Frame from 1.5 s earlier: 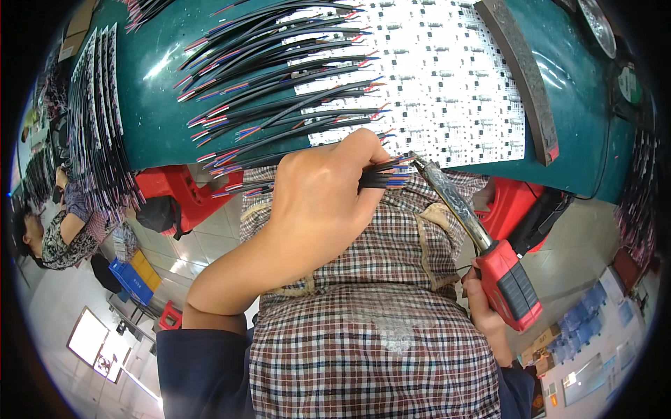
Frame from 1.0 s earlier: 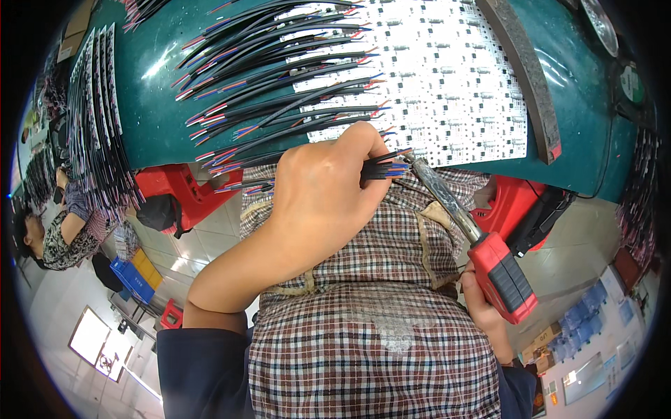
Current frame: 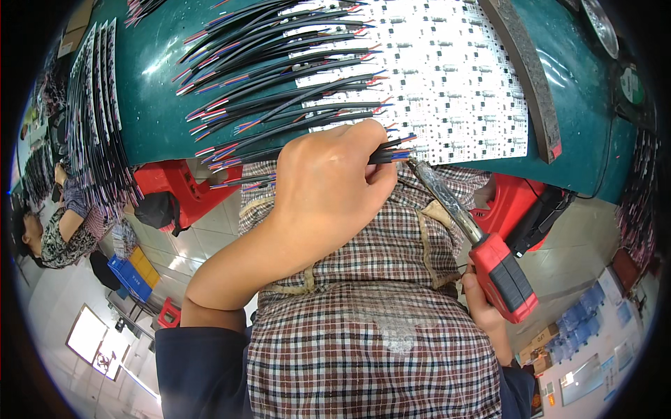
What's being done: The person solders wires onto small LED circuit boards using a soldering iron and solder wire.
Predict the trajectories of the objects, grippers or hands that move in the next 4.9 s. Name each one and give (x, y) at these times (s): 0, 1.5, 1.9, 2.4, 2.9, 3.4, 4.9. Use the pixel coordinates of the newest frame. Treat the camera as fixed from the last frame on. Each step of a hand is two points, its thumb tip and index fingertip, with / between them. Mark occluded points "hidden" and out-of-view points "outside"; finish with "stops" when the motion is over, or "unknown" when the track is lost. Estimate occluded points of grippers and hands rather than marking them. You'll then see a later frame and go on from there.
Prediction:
red soldering gun: (491, 257) (515, 259) (552, 244) (561, 256) (536, 241) (546, 229) (574, 181)
bunch of black wires with blue tips: (382, 154) (389, 163) (246, 13) hidden hidden hidden hidden
bunch of black wires with red and white tips: hidden hidden hidden hidden (196, 7) (120, 18) outside
left hand: (384, 158)/(372, 154) (384, 164)/(378, 155) outside outside (189, 14)/outside (132, 6)/outside (384, 3)/outside
right hand: (455, 278)/(465, 263) (472, 273)/(482, 261) (518, 250)/(525, 246) (548, 258)/(559, 252) (525, 246)/(539, 237) (523, 231)/(534, 221) (525, 219)/(535, 195)

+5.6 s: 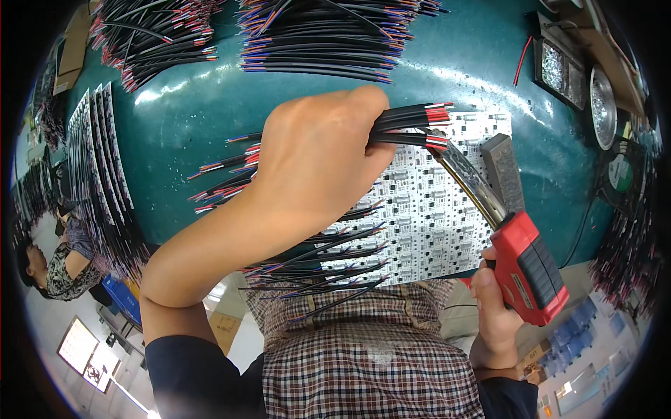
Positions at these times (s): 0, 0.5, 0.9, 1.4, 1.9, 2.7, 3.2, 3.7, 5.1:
red soldering gun: (516, 241) (513, 235) (515, 234) (521, 238) (519, 236) (521, 241) (520, 242) (521, 245) (527, 253)
bunch of black wires with red and white tips: (392, 124) (396, 126) (399, 129) (401, 130) (399, 125) (396, 115) (396, 115) (399, 111) (372, 118)
left hand: (381, 139)/(373, 119) (382, 139)/(370, 125) (385, 148)/(364, 132) (384, 142)/(373, 127) (385, 141)/(370, 124) (395, 133)/(374, 121) (394, 131)/(374, 121) (396, 131)/(376, 114) (366, 133)/(369, 116)
right hand: (477, 272)/(489, 250) (475, 265)/(484, 252) (475, 265)/(487, 253) (481, 268)/(498, 245) (477, 266)/(490, 250) (478, 273)/(497, 243) (477, 270)/(490, 257) (480, 274)/(495, 249) (486, 276)/(494, 263)

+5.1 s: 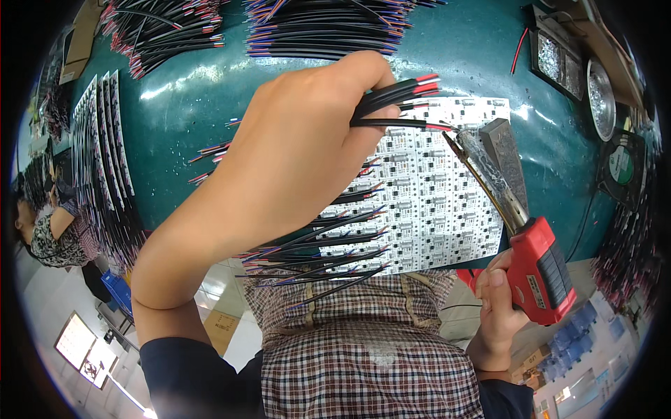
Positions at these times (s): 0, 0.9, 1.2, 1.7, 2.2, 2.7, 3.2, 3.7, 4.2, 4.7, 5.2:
red soldering gun: (533, 245) (514, 241) (517, 240) (508, 237) (520, 240) (508, 241) (515, 247) (521, 252) (529, 252) (526, 256) (507, 255)
bunch of black wires with red and white tips: (375, 102) (384, 128) (380, 126) (384, 131) (388, 129) (386, 123) (386, 118) (392, 119) (386, 86) (385, 148) (386, 150)
left hand: (369, 116)/(372, 99) (394, 139)/(376, 122) (395, 141)/(373, 124) (390, 142)/(365, 129) (389, 141)/(367, 127) (375, 145)/(372, 129) (387, 142)/(372, 125) (388, 142)/(373, 126) (362, 109)/(378, 91) (379, 159)/(373, 144) (388, 164)/(367, 151)
right hand: (491, 270)/(499, 256) (474, 270)/(488, 249) (478, 269)/(489, 250) (463, 273)/(474, 252) (480, 267)/(493, 253) (472, 269)/(481, 263) (476, 276)/(482, 267) (478, 275)/(485, 271) (488, 275)/(495, 267) (485, 279)/(491, 269) (473, 280)/(481, 265)

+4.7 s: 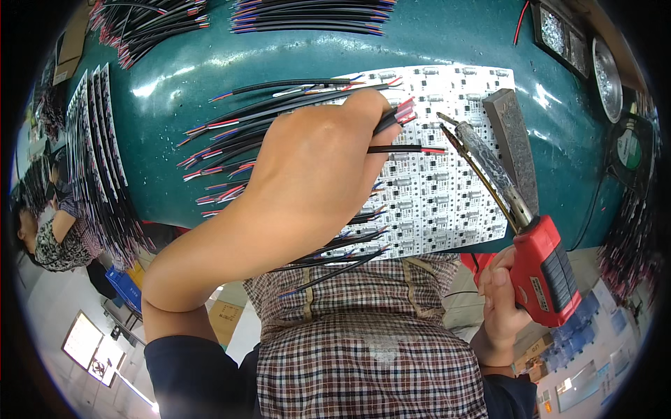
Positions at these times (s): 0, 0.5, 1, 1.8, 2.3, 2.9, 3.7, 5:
red soldering gun: (536, 243) (516, 241) (515, 240) (513, 244) (517, 251) (525, 250) (521, 262) (508, 254)
bunch of black wires with red and white tips: (384, 124) (385, 126) (388, 126) (386, 117) (384, 115) (387, 115) (383, 167) (380, 147)
left hand: (378, 136)/(370, 120) (388, 141)/(365, 127) (391, 142)/(365, 126) (389, 140)/(364, 127) (393, 136)/(366, 124) (393, 135)/(365, 124) (372, 164)/(375, 149) (379, 158)/(377, 140)
right hand: (493, 266)/(500, 256) (480, 268)/(488, 251) (479, 268)/(487, 255) (478, 270)/(486, 260) (478, 276)/(488, 259) (486, 272)/(494, 264) (481, 284)/(485, 276) (465, 282)/(478, 265)

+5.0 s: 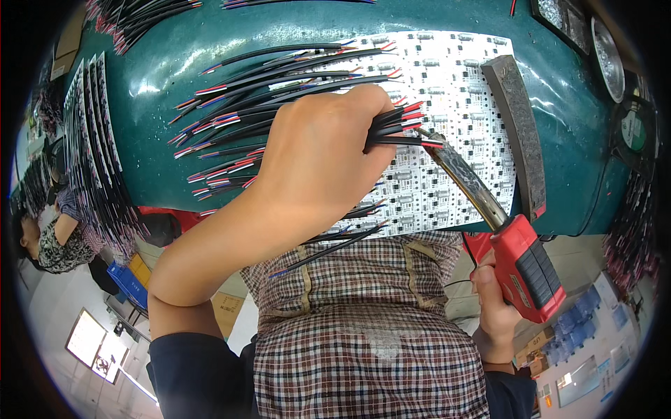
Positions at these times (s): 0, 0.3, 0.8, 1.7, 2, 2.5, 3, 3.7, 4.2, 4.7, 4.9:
red soldering gun: (516, 243) (513, 242) (517, 250) (526, 251) (527, 253) (512, 253) (501, 246) (508, 249) (512, 252) (506, 252) (517, 256)
bunch of black wires with red and white tips: (382, 126) (382, 122) (382, 121) (386, 118) (379, 77) (379, 150) (378, 146) (380, 140) (383, 141) stops
left hand: (381, 138)/(379, 119) (385, 140)/(379, 120) (390, 139)/(378, 113) (394, 138)/(382, 112) (359, 89)/(358, 77) (377, 154)/(369, 146) (378, 154)/(369, 140) (385, 150)/(370, 138) (385, 152)/(373, 140) (393, 154)/(376, 138) (393, 153)/(376, 139)
right hand: (472, 272)/(485, 254) (469, 273)/(481, 255) (481, 273)/(487, 262) (484, 271)/(485, 273) (486, 273)/(489, 271) (474, 277)/(483, 259) (462, 274)/(474, 255) (466, 277)/(477, 260) (470, 280)/(481, 264) (467, 280)/(475, 265) (474, 278)/(478, 273)

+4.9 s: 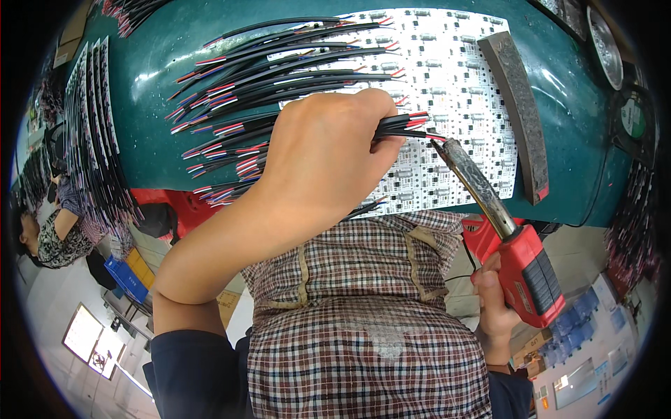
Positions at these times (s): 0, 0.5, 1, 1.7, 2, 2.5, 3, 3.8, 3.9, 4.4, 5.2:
red soldering gun: (521, 249) (525, 248) (516, 254) (497, 244) (503, 246) (503, 248) (510, 250) (515, 254) (517, 253) (519, 253) (494, 255)
bunch of black wires with red and white tips: (387, 126) (370, 86) (373, 154) (376, 147) (378, 145) (377, 140) (379, 138) (382, 133) (382, 132) (353, 78) (383, 162)
left hand: (394, 139)/(377, 124) (357, 97)/(361, 79) (385, 164)/(374, 147) (391, 149)/(366, 146) (388, 148)/(365, 145) (384, 151)/(368, 142) (377, 149)/(369, 140) (387, 145)/(375, 134) (387, 146)/(373, 133) (359, 97)/(353, 91) (386, 162)/(371, 158)
right hand: (476, 272)/(481, 267) (481, 272)/(488, 259) (482, 274)/(484, 273) (459, 272)/(468, 255) (466, 271)/(473, 261) (469, 269)/(474, 265) (469, 275)/(475, 267) (471, 275)/(476, 270) (478, 273)/(479, 274) (480, 272)/(483, 268) (458, 280)/(469, 262)

